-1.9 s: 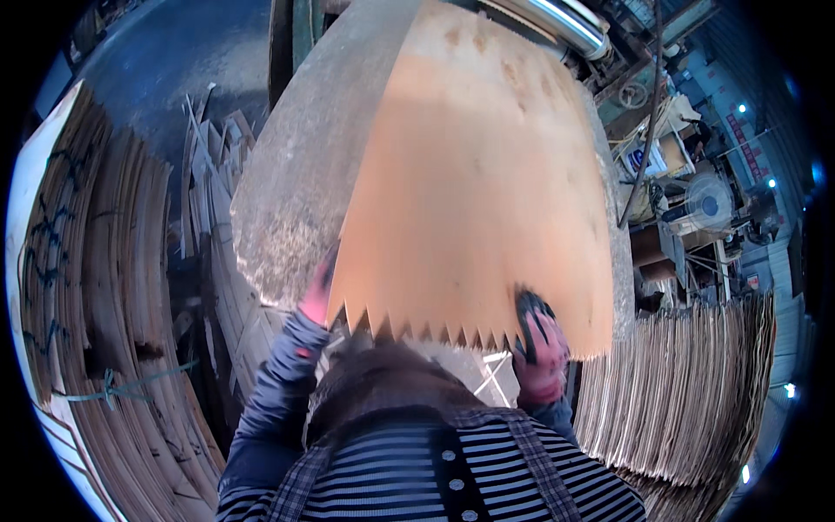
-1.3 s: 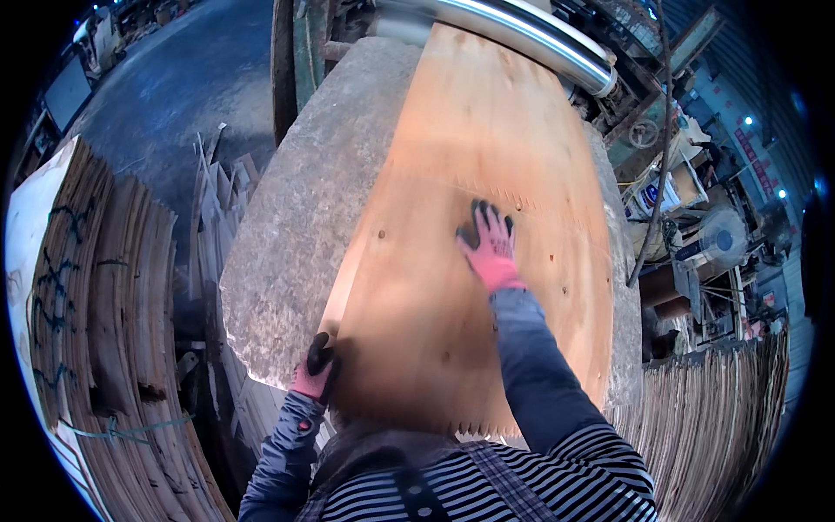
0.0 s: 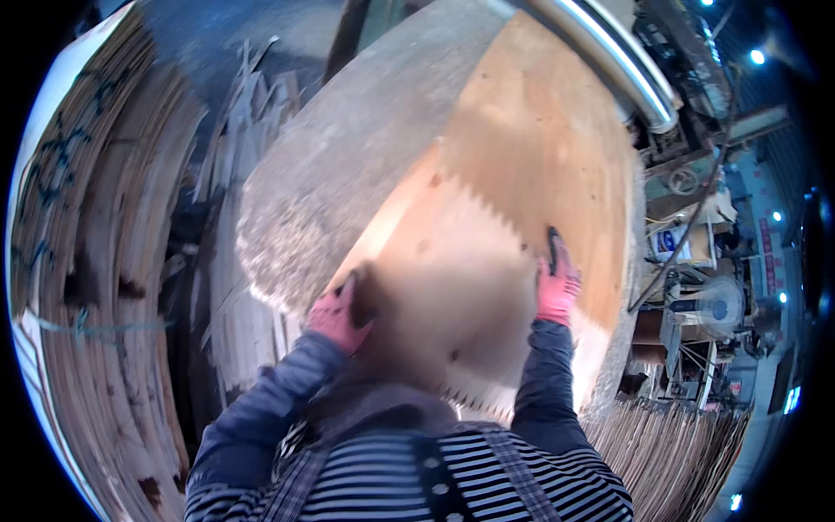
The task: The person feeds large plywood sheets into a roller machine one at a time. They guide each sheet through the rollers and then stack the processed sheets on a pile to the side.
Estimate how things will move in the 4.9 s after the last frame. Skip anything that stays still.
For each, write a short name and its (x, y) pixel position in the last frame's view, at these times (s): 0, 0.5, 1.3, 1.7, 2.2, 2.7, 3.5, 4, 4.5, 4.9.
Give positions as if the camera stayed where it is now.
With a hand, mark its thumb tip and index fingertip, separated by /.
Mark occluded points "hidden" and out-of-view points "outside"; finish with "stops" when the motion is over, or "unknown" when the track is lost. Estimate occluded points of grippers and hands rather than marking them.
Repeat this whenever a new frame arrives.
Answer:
orange-tan veneer sheet: (541, 144) (572, 100) (572, 100) hidden hidden hidden hidden hidden hidden hidden
pale veneer sheet: (463, 294) (463, 294) (552, 253) (607, 161) (616, 118) hidden hidden hidden hidden hidden
orange-tan veneer sheet: hidden hidden hidden (494, 307) (494, 307) (519, 307) (597, 128) (589, 82) hidden hidden
pale veneer sheet: hidden hidden hidden hidden hidden hidden (511, 275) (536, 247) (552, 261) (598, 148)
left hand: (371, 320)/(349, 272) (364, 307)/(355, 273) (324, 318)/(343, 297) (325, 295)/(323, 269) (320, 278)/(325, 266) (361, 437)/(388, 416) (343, 310)/(331, 271) (401, 305)/(396, 272) (318, 297)/(326, 270) (338, 309)/(333, 281)
right hand: (538, 259)/(554, 239) (488, 267)/(520, 236) (471, 418)/(501, 402) (511, 240)/(523, 222) (433, 334)/(466, 300) (482, 465)/(510, 448) (490, 195)/(511, 177) (440, 402)/(474, 378) (464, 409)/(490, 383) (516, 253)/(533, 232)

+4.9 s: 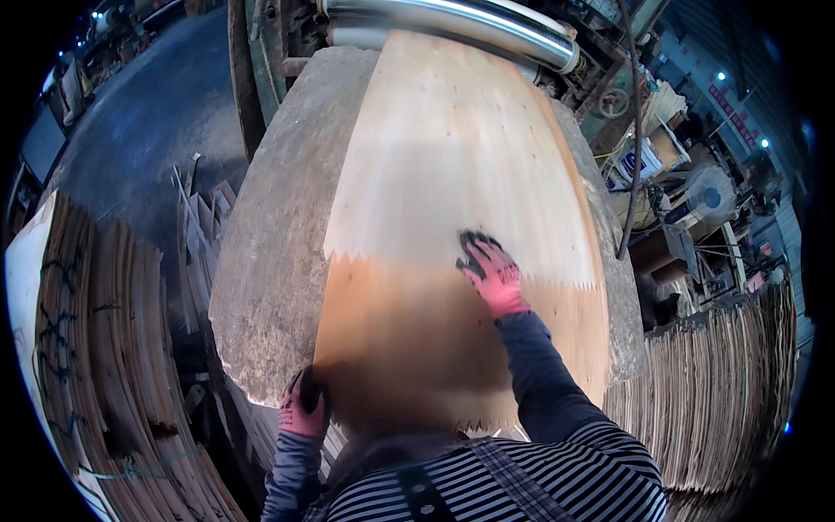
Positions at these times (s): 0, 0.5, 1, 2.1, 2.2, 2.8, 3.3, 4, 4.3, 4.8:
pale veneer sheet: (457, 150) (410, 185) (410, 185) hidden hidden hidden hidden hidden hidden hidden
orange-tan veneer sheet: (457, 333) (457, 333) (410, 367) (444, 98) (444, 98) hidden hidden hidden hidden hidden
pale veneer sheet: hidden hidden hidden (465, 264) (471, 263) (458, 291) (481, 173) (444, 111) hidden hidden
orange-tan veneer sheet: hidden hidden hidden hidden hidden hidden (504, 331) (504, 331) (481, 331) (498, 272)
left hand: (323, 390)/(309, 368) (327, 378)/(334, 368) (300, 451)/(309, 432) (341, 375)/(345, 365) (361, 381)/(367, 371) (301, 401)/(305, 378) (334, 398)/(309, 367) (334, 391)/(319, 361) (346, 401)/(331, 362) (282, 384)/(287, 354)
right hand: (462, 272)/(469, 245) (448, 405)/(466, 363) (487, 470)/(502, 449) (434, 396)/(451, 349) (445, 421)/(464, 377) (443, 437)/(446, 411) (442, 261)/(443, 237) (457, 427)/(482, 390) (453, 434)/(478, 402) (481, 390)/(484, 369)

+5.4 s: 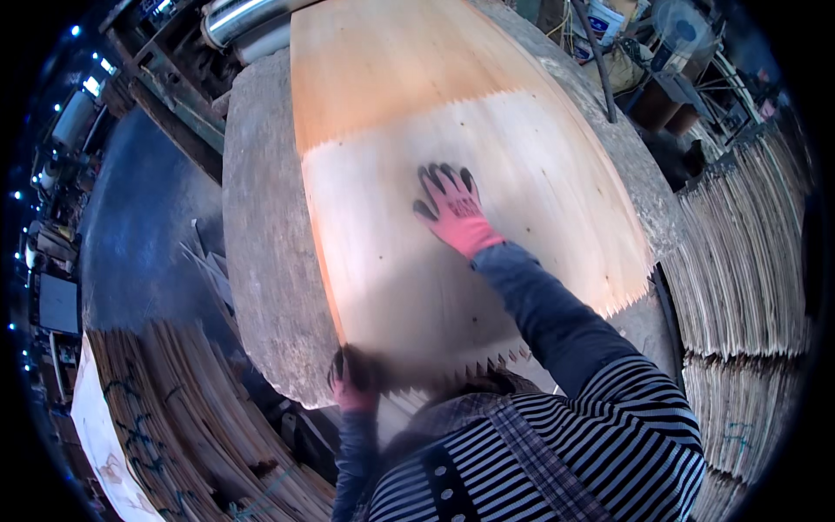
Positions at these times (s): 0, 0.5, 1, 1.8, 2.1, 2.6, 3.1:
pale veneer sheet: (470, 222) (470, 222) (451, 228) (406, 92) (380, 65) hidden hidden
pinkish knotty veneer sheet: hidden hidden hidden (435, 245) (435, 245) (435, 245) (424, 270)
left hand: (373, 369)/(346, 348) (377, 351)/(364, 333) (354, 342)/(360, 325) (364, 369)/(342, 350) (390, 368)/(348, 348) (370, 330)/(360, 325) (340, 329)/(349, 325)
right hand: (427, 208)/(433, 173) (518, 346)/(535, 311) (511, 370)/(524, 328) (453, 206)/(445, 183) (424, 196)/(418, 164) (513, 353)/(518, 320) (515, 364)/(527, 331)

